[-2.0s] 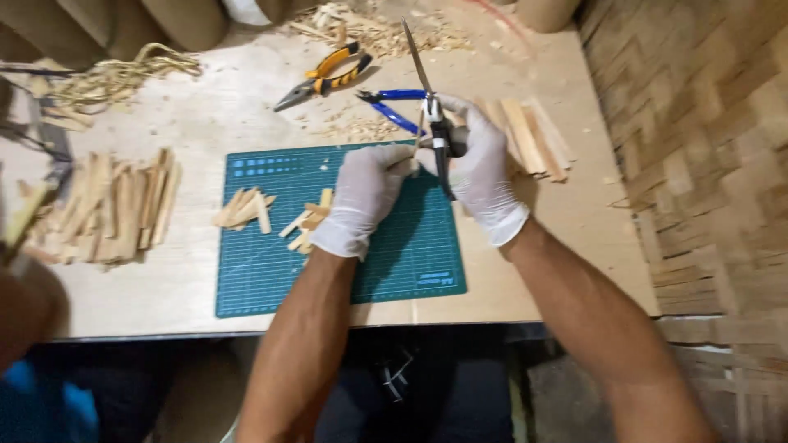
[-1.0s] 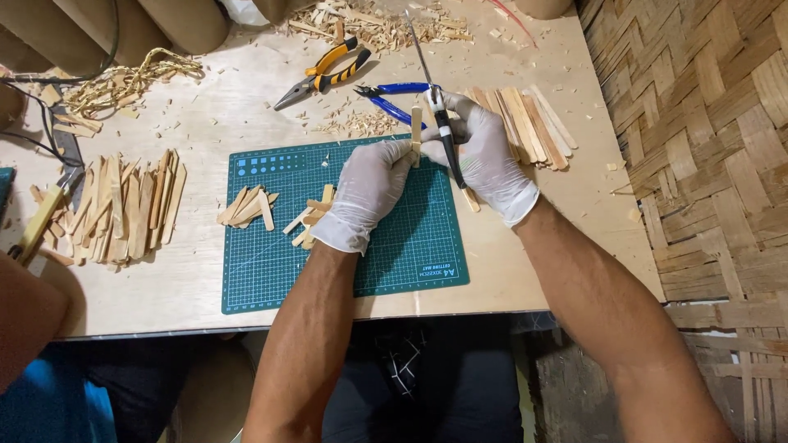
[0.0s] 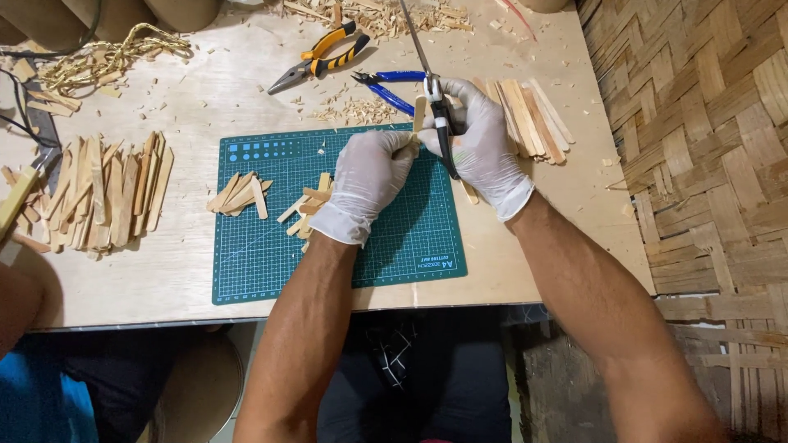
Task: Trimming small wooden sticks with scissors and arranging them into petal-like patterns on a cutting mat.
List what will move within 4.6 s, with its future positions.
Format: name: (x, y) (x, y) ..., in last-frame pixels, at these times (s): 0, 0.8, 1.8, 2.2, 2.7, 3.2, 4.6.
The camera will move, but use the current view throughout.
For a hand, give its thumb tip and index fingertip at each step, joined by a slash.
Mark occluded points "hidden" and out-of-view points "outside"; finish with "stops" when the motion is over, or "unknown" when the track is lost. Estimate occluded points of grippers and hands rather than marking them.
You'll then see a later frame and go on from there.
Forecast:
black and white scissors: (436, 100) (436, 95) (452, 85) (429, 260) (454, 257) (458, 252) (440, 241)
wooden craft stick: (417, 121) (419, 115) (335, 116) (324, 201) (406, 196) (416, 203) (417, 195)
left hand: (414, 144)/(415, 154) (417, 146)/(425, 123) (349, 163)/(362, 159) (329, 241)/(343, 242) (399, 232)/(410, 235) (417, 234)/(421, 246) (414, 227)/(419, 233)
right hand: (421, 133)/(428, 86) (417, 130)/(429, 78) (424, 131)/(431, 87) (419, 306)/(410, 253) (441, 297)/(434, 253) (444, 293)/(438, 249) (431, 271)/(431, 262)

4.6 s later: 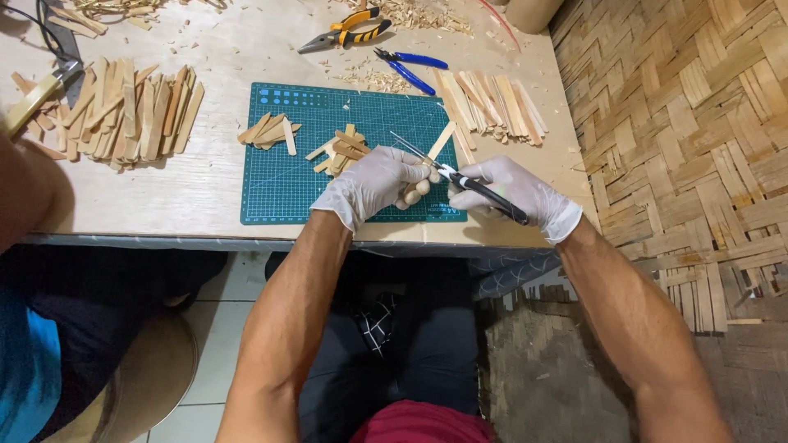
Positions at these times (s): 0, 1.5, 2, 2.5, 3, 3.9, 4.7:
black and white scissors: (458, 180) (459, 177) (479, 158) (445, 39) (456, 46) (480, 53) (451, 75)
wooden craft stick: (438, 144) (439, 148) (430, 158) hidden hidden (425, 114) (433, 125)
left hand: (433, 172)/(436, 179) (432, 169)/(436, 178) (437, 165)/(441, 171) (296, 50)/(298, 54) (272, 54)/(260, 51) (437, 115)/(428, 107) (440, 132)/(432, 120)
right hand: (449, 204)/(447, 199) (453, 200)/(461, 203) (472, 184)/(468, 175) (435, 54)/(438, 35) (441, 65)/(455, 42) (451, 74)/(465, 34) (439, 112)/(436, 76)

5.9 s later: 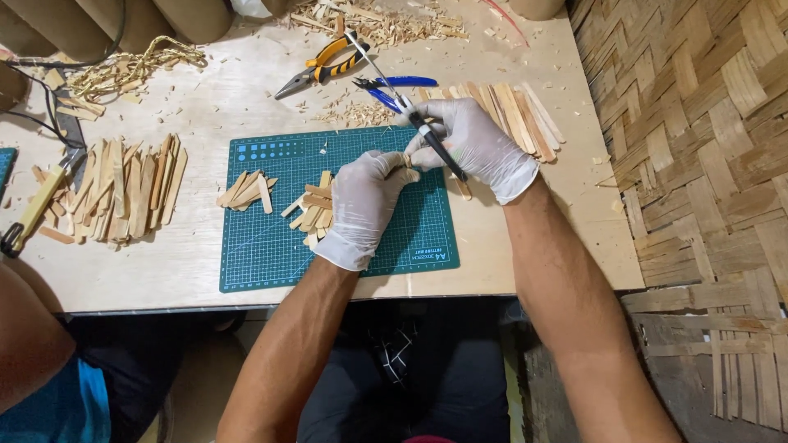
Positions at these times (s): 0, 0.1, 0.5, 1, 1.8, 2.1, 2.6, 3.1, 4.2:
black and white scissors: (414, 117) (414, 115) (418, 116) (420, 122) (421, 118) (422, 105) (426, 96) (426, 93) (453, 66)
short wooden stick piece: hidden hidden hidden hidden hidden hidden (416, 159) (420, 158) (436, 137)
left hand: (415, 173)/(407, 164) (415, 171)/(410, 163) (415, 175)/(408, 166) (421, 178)/(416, 170) (415, 172)/(414, 159) (416, 165)/(414, 156) (406, 155)/(411, 151) (403, 151)/(402, 154) (353, 152)/(335, 139)
right hand: (402, 169)/(395, 124) (400, 167)/(395, 126) (400, 165)/(402, 133) (409, 174)/(403, 138) (414, 157)/(401, 126) (411, 152)/(401, 119) (414, 140)/(406, 105) (416, 139)/(407, 106) (434, 111)/(434, 69)

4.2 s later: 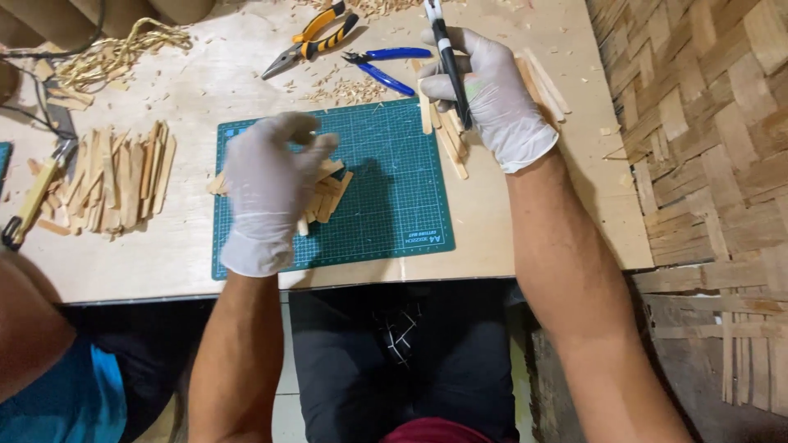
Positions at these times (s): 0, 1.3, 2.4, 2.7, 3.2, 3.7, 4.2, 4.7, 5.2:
black and white scissors: (441, 34) (536, 21) (532, 44) (501, 54) (524, 16) (450, 41) (439, 50) (426, 57) (425, 57)
short wooden stick piece: (426, 113) (374, 86) (396, 99) (399, 101) (407, 105) (419, 114) (412, 117) stops
wooden craft stick: hidden hidden hidden hidden (491, 42) (418, 68) (414, 76) (412, 88) (411, 91)
left hand: (337, 133)/(317, 119) (380, 93)/(380, 89) (400, 103)/(402, 105) (402, 103)/(405, 104) (411, 105)/(413, 97) (422, 113)/(417, 103) (417, 119)/(411, 108) (411, 122)/(408, 110) (411, 126)/(404, 101)
right hand: (422, 86)/(421, 39) (523, 53)/(537, 27) (515, 69)/(534, 45) (496, 86)/(506, 55) (488, 57)/(511, 22) (417, 85)/(431, 41) (408, 93)/(422, 49) (415, 94)/(418, 54) (412, 96)/(413, 57)

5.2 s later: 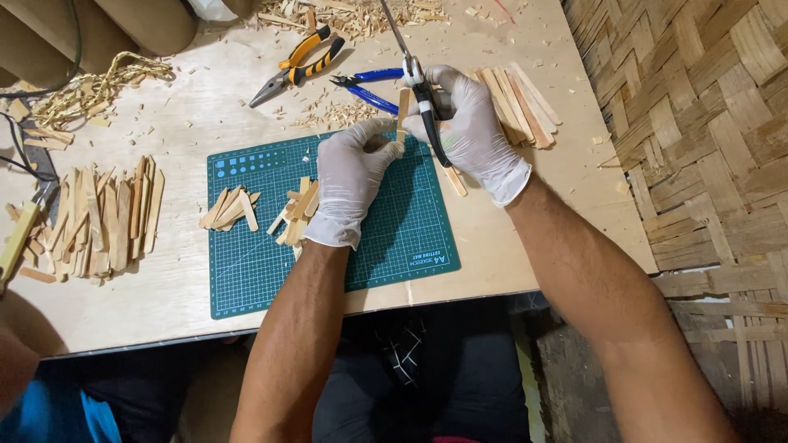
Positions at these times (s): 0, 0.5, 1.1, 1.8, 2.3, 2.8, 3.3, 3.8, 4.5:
black and white scissors: (416, 81) (413, 84) (426, 75) (469, 95) (465, 264) (410, 237) (405, 236) (409, 234) (397, 234)
wooden craft stick: (403, 114) (382, 101) (404, 93) (369, 133) (382, 191) (371, 198) stops
left hand: (405, 147)/(396, 124) (394, 134)/(396, 145) (411, 138)/(417, 131) (372, 178)/(386, 182) (368, 219)/(376, 229) (362, 220)/(369, 230) (362, 219)/(367, 233) (356, 220)/(366, 237) (363, 218)/(367, 238)
right hand: (405, 120)/(404, 82) (399, 124)/(403, 81) (400, 123)/(406, 79) (436, 147)/(441, 109) (449, 306)/(455, 267) (400, 276)/(404, 251) (396, 278)/(401, 244) (400, 279)/(403, 240) (384, 278)/(390, 245)

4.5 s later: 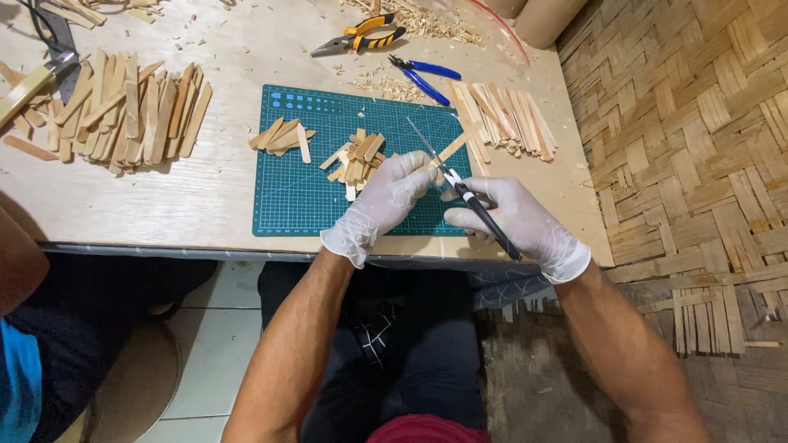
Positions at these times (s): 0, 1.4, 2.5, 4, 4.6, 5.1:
black and white scissors: (461, 187) (463, 83) (386, 9) (458, 107) (445, 112) (508, 91)
wooden craft stick: (451, 149) (446, 179) (437, 162) (404, 137) (400, 139) (450, 156)
left hand: (438, 167)/(436, 185) (443, 179)/(447, 187) (435, 164)/(439, 158) (417, 151)/(414, 142) (413, 152)/(411, 141) (455, 169)/(452, 154)
right hand: (444, 221)/(444, 200) (442, 121)/(454, 84) (370, 51)/outside (426, 138)/(429, 105) (417, 138)/(424, 100) (502, 110)/(495, 73)

